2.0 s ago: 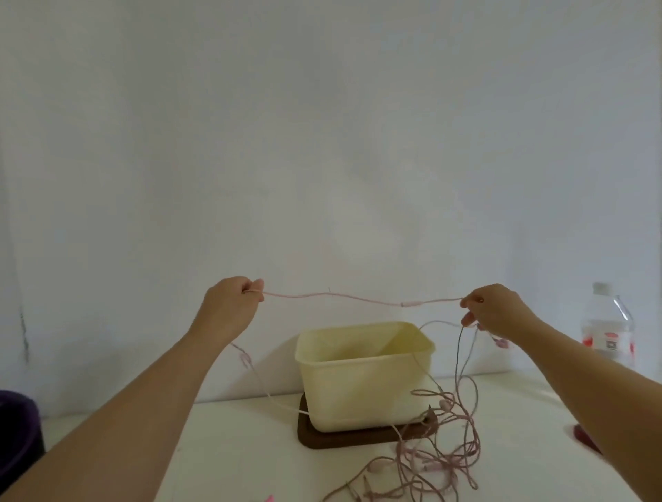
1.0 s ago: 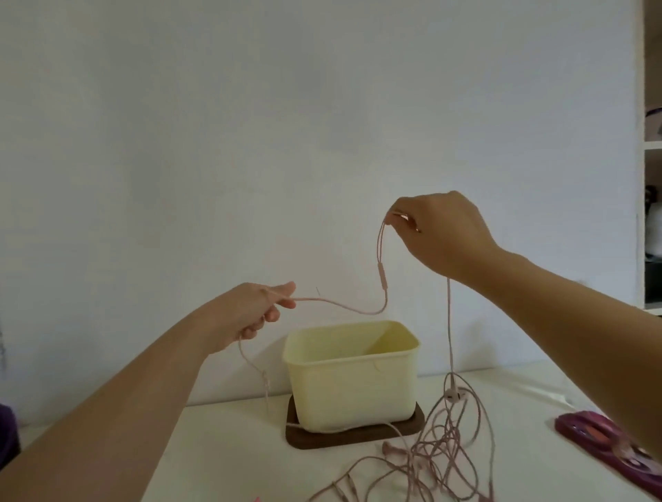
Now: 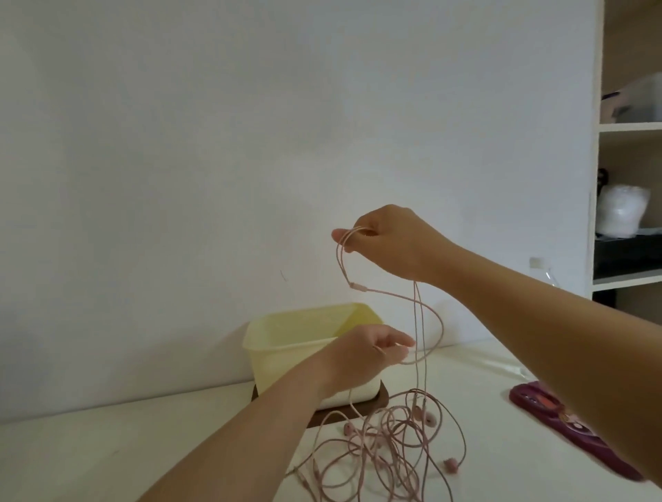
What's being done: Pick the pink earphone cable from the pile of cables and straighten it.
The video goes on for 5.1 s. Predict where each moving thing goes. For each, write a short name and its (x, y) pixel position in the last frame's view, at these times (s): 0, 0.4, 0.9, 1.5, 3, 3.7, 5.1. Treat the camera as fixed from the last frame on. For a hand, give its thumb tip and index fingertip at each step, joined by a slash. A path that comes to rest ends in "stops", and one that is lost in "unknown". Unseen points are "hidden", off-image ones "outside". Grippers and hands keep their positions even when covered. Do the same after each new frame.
light pink earphones: (393, 296) (400, 300) (382, 334) (374, 328) (405, 283) (169, 320) (178, 328)
tangle of dark pink cables: (383, 450) (380, 437) (385, 446) (379, 452) (360, 461) stops
left hand: (407, 343)/(419, 342) (410, 335)/(414, 352) (399, 362)/(406, 373) (411, 369)/(416, 382) (337, 284)/(345, 296) (113, 228)/(126, 241) (153, 298)/(167, 314)
right hand: (331, 229)/(373, 251) (357, 232)/(354, 262) (369, 239)/(364, 271) (353, 247)/(358, 276) (407, 173)/(391, 218) (193, 242)/(191, 284) (175, 234)/(203, 265)

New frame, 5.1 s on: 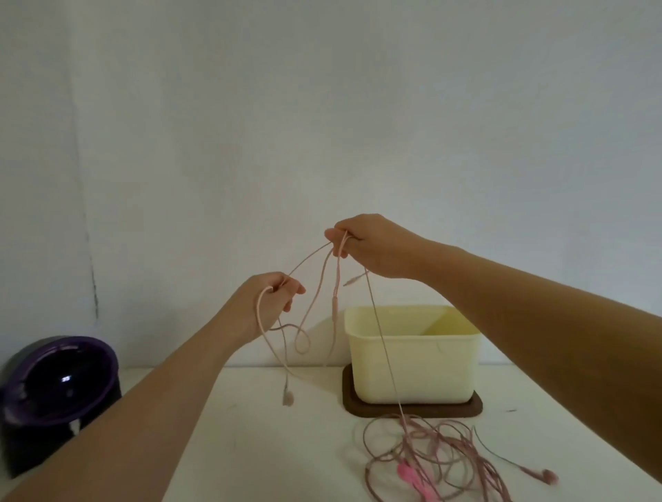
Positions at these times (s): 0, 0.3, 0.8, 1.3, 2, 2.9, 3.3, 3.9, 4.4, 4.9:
light pink earphones: (316, 305) (269, 307) (296, 361) (253, 405) (255, 449) (292, 422) (292, 437) (295, 434) (285, 428) (286, 440)
bright pink zip tie: (416, 480) (398, 441) (377, 477) (370, 463) (363, 448) (340, 356) (350, 372) (369, 375) (365, 433) (370, 432)
tangle of dark pink cables: (445, 457) (445, 457) (445, 457) (431, 478) (418, 477) (420, 473) (463, 487) (440, 467) stops
left hand: (294, 277)/(304, 292) (254, 290)/(262, 293) (294, 306)/(303, 318) (261, 345)/(270, 356) (293, 443)/(311, 390) (318, 363)/(325, 369) (328, 372)/(333, 377) (328, 370)/(338, 375) (304, 349)/(314, 353) (301, 366)/(311, 362)
right hand: (325, 224)/(338, 253) (286, 215)/(302, 242) (291, 293)/(302, 306) (346, 457)/(344, 427) (356, 423)/(359, 427) (331, 401)/(338, 363) (414, 443)/(408, 445) (356, 387)/(353, 386) (357, 425)/(359, 396) (322, 364)/(314, 379)

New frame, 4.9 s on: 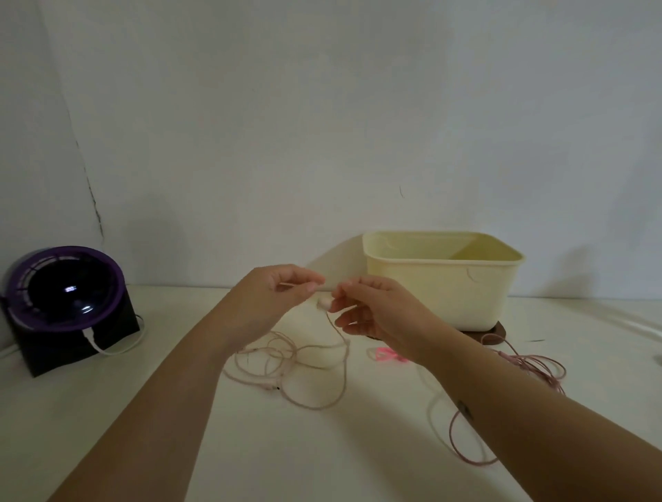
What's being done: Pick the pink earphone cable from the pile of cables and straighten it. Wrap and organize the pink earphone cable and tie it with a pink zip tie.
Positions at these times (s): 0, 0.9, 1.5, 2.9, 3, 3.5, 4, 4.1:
light pink earphones: (300, 357) (293, 336) (307, 294) (262, 302) (262, 303) (288, 318) (321, 285) (314, 286)
left hand: (317, 284)/(328, 280) (292, 276)/(304, 251) (222, 237)/(220, 214) (260, 226)/(281, 236) (256, 225)/(274, 247) (306, 247)/(314, 268) (318, 245)/(331, 258) (316, 241)/(328, 253)
right hand: (340, 283)/(331, 298) (288, 349)/(291, 311) (381, 228)/(361, 260) (355, 282)/(352, 293) (353, 304)/(357, 314) (313, 246)/(305, 260) (353, 236)/(341, 238) (339, 239)/(335, 230)

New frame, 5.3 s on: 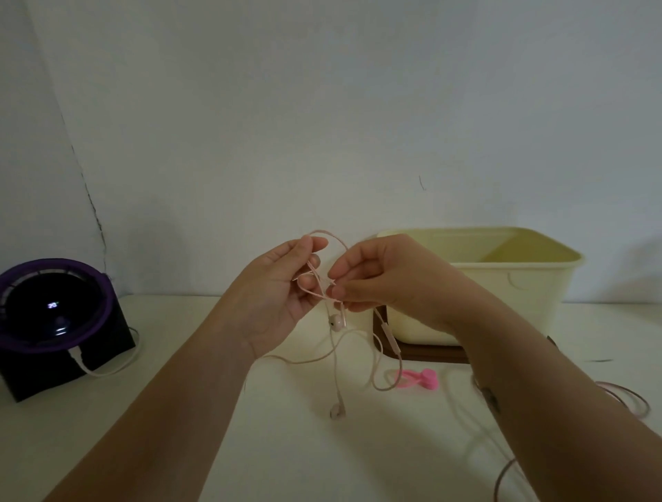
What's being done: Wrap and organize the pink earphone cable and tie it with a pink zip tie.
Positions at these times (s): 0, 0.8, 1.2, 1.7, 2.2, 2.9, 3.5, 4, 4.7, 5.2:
light pink earphones: (336, 311) (332, 311) (326, 301) (322, 292) (312, 260) (281, 300) (335, 288) (353, 284) (373, 294) (323, 257)
left hand: (312, 237)/(329, 241) (316, 254)/(330, 276) (300, 236)/(320, 251) (325, 249)/(333, 279) (306, 188)/(312, 214) (266, 254)/(287, 251) (341, 259)/(371, 267) (354, 257)/(380, 247) (374, 268)/(418, 268) (320, 212)/(365, 213)
right hand: (330, 294)/(330, 283) (335, 261)/(331, 265) (340, 282)/(345, 284) (353, 232)/(349, 249) (367, 274)/(371, 291) (304, 328)/(305, 345) (328, 235)/(326, 253) (327, 245)/(327, 262) (356, 212)/(358, 232) (343, 257)/(350, 296)

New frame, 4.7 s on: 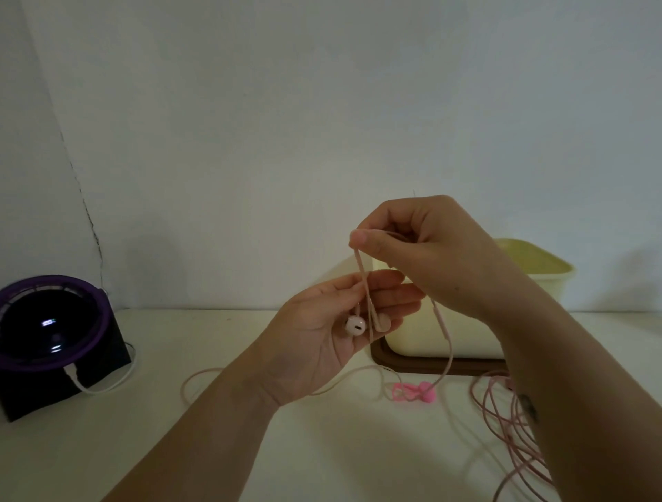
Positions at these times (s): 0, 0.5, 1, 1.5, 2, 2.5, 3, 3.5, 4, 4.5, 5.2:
light pink earphones: (367, 311) (318, 274) (315, 288) (329, 293) (352, 322) (300, 265) (303, 268) (337, 293) (300, 261) (327, 292) (336, 301)
left hand: (368, 284)/(411, 284) (315, 231)/(358, 231) (311, 255)/(340, 257) (329, 269)/(356, 266) (355, 282)/(391, 310) (289, 226)/(321, 220) (287, 234)/(321, 227) (324, 262)/(366, 280) (285, 223)/(335, 223) (334, 259)/(340, 306) (330, 272)/(364, 308)
right hand: (349, 230)/(352, 249) (338, 273)/(345, 311) (322, 301)/(346, 328) (345, 268)/(345, 281) (355, 234)/(363, 244) (325, 275)/(343, 311) (324, 310)/(325, 331) (350, 232)/(350, 263) (328, 276)/(326, 311) (329, 276)/(338, 310) (335, 264)/(335, 299)

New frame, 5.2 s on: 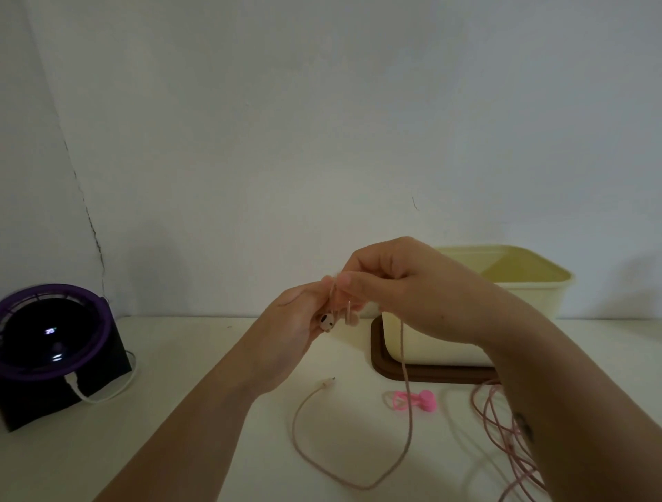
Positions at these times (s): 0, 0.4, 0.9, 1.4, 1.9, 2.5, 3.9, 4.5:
light pink earphones: (336, 311) (344, 310) (316, 276) (344, 312) (313, 274) (334, 294) (316, 294) (316, 295)
left hand: (330, 281)/(364, 317) (341, 275)/(376, 302) (302, 248)/(337, 242) (337, 283)/(373, 303) (295, 244)/(345, 241) (326, 272)/(364, 288) (317, 261)/(346, 276) (329, 273)/(344, 286)
right hand: (335, 274)/(335, 308) (358, 236)/(357, 269) (329, 329)/(321, 347) (354, 234)/(355, 268) (333, 301)/(327, 330) (350, 262)/(352, 294) (330, 295)/(321, 298) (355, 289)/(323, 245)

